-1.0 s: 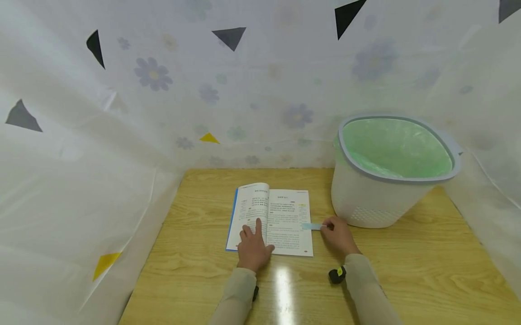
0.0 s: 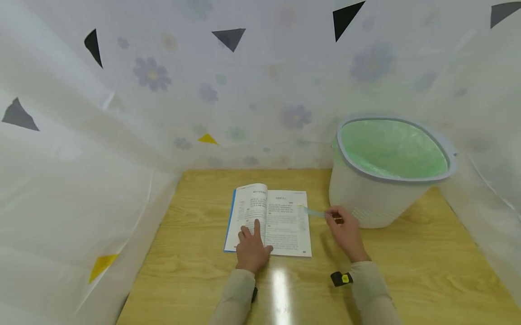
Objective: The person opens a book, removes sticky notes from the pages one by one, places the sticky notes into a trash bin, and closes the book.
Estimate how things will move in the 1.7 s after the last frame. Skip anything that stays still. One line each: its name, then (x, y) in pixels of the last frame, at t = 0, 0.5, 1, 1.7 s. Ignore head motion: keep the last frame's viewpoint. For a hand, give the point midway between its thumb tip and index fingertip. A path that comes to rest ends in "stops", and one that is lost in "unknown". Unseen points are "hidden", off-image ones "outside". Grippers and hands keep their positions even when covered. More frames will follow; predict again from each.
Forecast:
right hand: (328, 214) (405, 173) (406, 158) (406, 159)

